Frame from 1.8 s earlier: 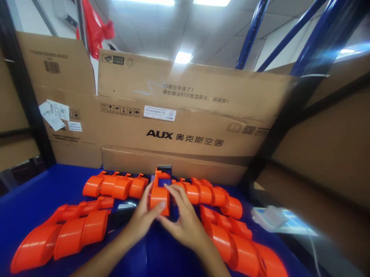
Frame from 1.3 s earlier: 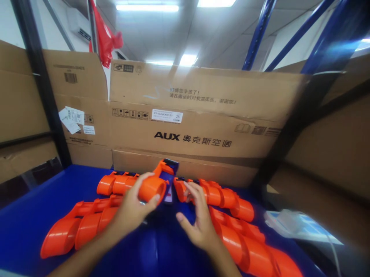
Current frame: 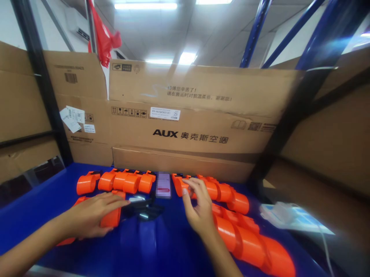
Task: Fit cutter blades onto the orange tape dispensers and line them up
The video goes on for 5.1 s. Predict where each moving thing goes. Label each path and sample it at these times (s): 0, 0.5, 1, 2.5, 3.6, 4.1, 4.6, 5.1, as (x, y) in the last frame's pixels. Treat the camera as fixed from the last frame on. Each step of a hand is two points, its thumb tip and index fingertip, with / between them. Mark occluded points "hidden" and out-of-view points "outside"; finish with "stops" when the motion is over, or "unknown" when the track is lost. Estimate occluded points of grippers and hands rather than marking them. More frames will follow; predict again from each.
orange tape dispenser: (112, 213) (130, 207) (182, 218) (137, 177) (144, 184) (154, 196) (157, 209) (164, 217)
left hand: (107, 225)/(127, 203) (129, 215)/(149, 190) (182, 239)/(189, 197) (135, 162)/(139, 169) (145, 166)/(150, 176) (157, 175)/(159, 183) (161, 181)/(162, 186) (165, 185)/(165, 182)
right hand: (186, 189)/(183, 180) (181, 191)/(178, 181) (187, 183)/(184, 181) (156, 207)/(151, 208) unknown

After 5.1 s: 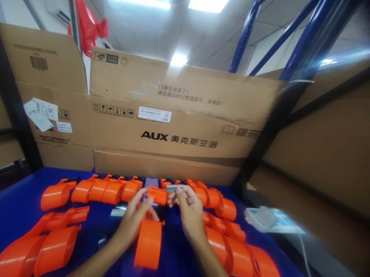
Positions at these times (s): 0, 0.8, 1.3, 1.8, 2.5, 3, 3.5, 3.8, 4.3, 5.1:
orange tape dispenser: (150, 237) (148, 232) (151, 232) (149, 231) (136, 219) (147, 233) (154, 242) (153, 244) (151, 244) (150, 241)
silver cutter blade: (175, 189) (172, 189) (166, 187) (161, 187) (145, 178) (153, 187) hidden hidden hidden hidden
black plastic blade cover: hidden hidden hidden hidden hidden (168, 195) (160, 198) (159, 197) (156, 196) (155, 195)
left hand: (153, 195)/(153, 189) (150, 192)/(153, 192) (151, 193)/(152, 188) (151, 193)/(152, 188) (141, 187)/(139, 190) (152, 195)/(152, 191) (159, 204)/(156, 193) (159, 205)/(158, 196) (157, 203)/(157, 199) (156, 201)/(154, 197)
right hand: (178, 187)/(175, 191) (174, 189)/(171, 189) (171, 190)/(167, 186) (172, 193)/(168, 189) (165, 226)/(161, 222) (168, 200)/(165, 189) (164, 203)/(159, 190) (167, 204)/(161, 189) (182, 226)/(180, 224) (177, 215)/(175, 215)

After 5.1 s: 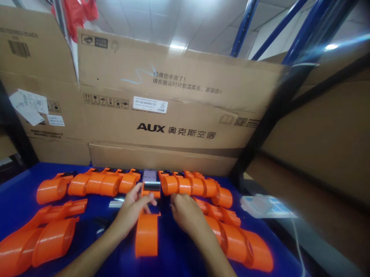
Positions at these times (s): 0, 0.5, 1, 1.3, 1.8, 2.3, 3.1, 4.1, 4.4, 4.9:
orange tape dispenser: (147, 229) (146, 227) (147, 227) (147, 226) (146, 226) (145, 227) (148, 234) (140, 220) stops
blue plastic clip piece: hidden hidden hidden (162, 184) hidden hidden hidden (140, 181) stops
left hand: (153, 191)/(151, 188) (153, 189)/(152, 186) (153, 189)/(152, 186) (152, 189)/(151, 185) (151, 188)/(151, 184) (152, 189)/(153, 184) (160, 203)/(160, 184) (142, 182)/(150, 182) stops
right hand: (174, 204)/(173, 204) (171, 198)/(170, 199) (164, 188)/(165, 184) (162, 189)/(163, 183) (160, 191)/(161, 194) (159, 196)/(159, 196) (162, 189)/(162, 183) (170, 227)/(175, 226) (172, 221)/(174, 221) (166, 208)/(171, 206)

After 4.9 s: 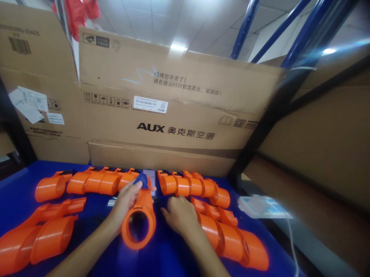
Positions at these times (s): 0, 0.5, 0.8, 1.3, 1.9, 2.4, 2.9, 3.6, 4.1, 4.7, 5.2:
orange tape dispenser: (140, 220) (143, 223) (143, 222) (142, 217) (149, 206) (159, 202) (159, 200) (148, 184) (143, 184) (153, 193) (91, 202)
blue plastic clip piece: (142, 180) (146, 183) (142, 182) (139, 179) (134, 180) (143, 188) (143, 189) hidden hidden hidden hidden
blue plastic guard plate: hidden (164, 191) (161, 183) (156, 180) (160, 183) (162, 186) (163, 187) (156, 192) (158, 193) (165, 176) hidden
left hand: (144, 182)/(150, 180) (149, 185)/(152, 182) (145, 184)/(153, 183) (140, 179)/(152, 182) (138, 181)/(146, 173) (144, 189)/(140, 177) (142, 189)/(140, 174) (145, 190)/(136, 175) (146, 189)/(138, 169) (152, 201)/(150, 180) (96, 202)/(98, 179)
right hand: (165, 207)/(170, 205) (171, 190)/(174, 199) (166, 183)/(170, 189) (161, 186)/(160, 184) (163, 187)/(165, 180) (162, 190)/(163, 179) (162, 190)/(165, 174) (157, 201)/(159, 181) (158, 201)/(162, 177) (171, 188)/(165, 177) (181, 186)/(162, 181)

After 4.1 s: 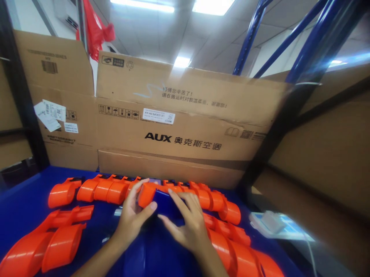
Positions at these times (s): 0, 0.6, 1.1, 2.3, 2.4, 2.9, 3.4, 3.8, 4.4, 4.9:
orange tape dispenser: (151, 195) (160, 205) (101, 211) (87, 226) (88, 227) (89, 234) stops
orange tape dispenser: (62, 244) (62, 244) (62, 244) (62, 244) (62, 244) (62, 244) (55, 232) (85, 228) (162, 221) (138, 212)
blue plastic guard plate: (166, 205) (173, 187) hidden hidden hidden hidden hidden hidden hidden hidden
left hand: (154, 200)/(146, 179) (159, 213)/(157, 190) (105, 211)/(107, 187) (96, 227)/(88, 219) (97, 226)/(87, 220) (91, 227)/(99, 203) (82, 243)/(92, 207) (107, 274)/(119, 213) (163, 197)/(167, 185) (143, 187)/(143, 191)
right hand: (165, 213)/(170, 188) (178, 200)/(172, 187) (189, 198)/(170, 193) (189, 202)/(168, 204) (188, 203)/(167, 204) (189, 202)/(167, 205) (188, 204)/(166, 205) (171, 203)/(162, 196) (180, 190)/(175, 186) (150, 225)/(160, 214)

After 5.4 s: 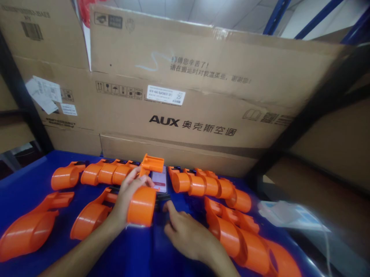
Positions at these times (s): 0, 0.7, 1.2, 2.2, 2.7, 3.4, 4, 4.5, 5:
orange tape dispenser: (143, 202) (145, 203) (146, 203) (144, 202) (149, 209) (146, 207) (155, 226) stops
silver cutter blade: hidden hidden hidden hidden hidden (171, 189) (186, 181) (183, 183) (177, 179)
left hand: (147, 174)/(145, 175) (150, 177)/(150, 180) (149, 178)/(149, 176) (147, 176)/(145, 175) (153, 182)/(152, 184) (149, 180)/(149, 181) (159, 186)/(160, 185) (159, 186)/(162, 190) (158, 185)/(158, 185)
right hand: (170, 224)/(163, 213) (181, 212)/(177, 199) (163, 217)/(160, 206) (164, 214)/(161, 217) (161, 222)/(157, 221) (174, 196)/(175, 200) (184, 181)/(180, 178) (181, 182)/(177, 182) (182, 182)/(182, 176)

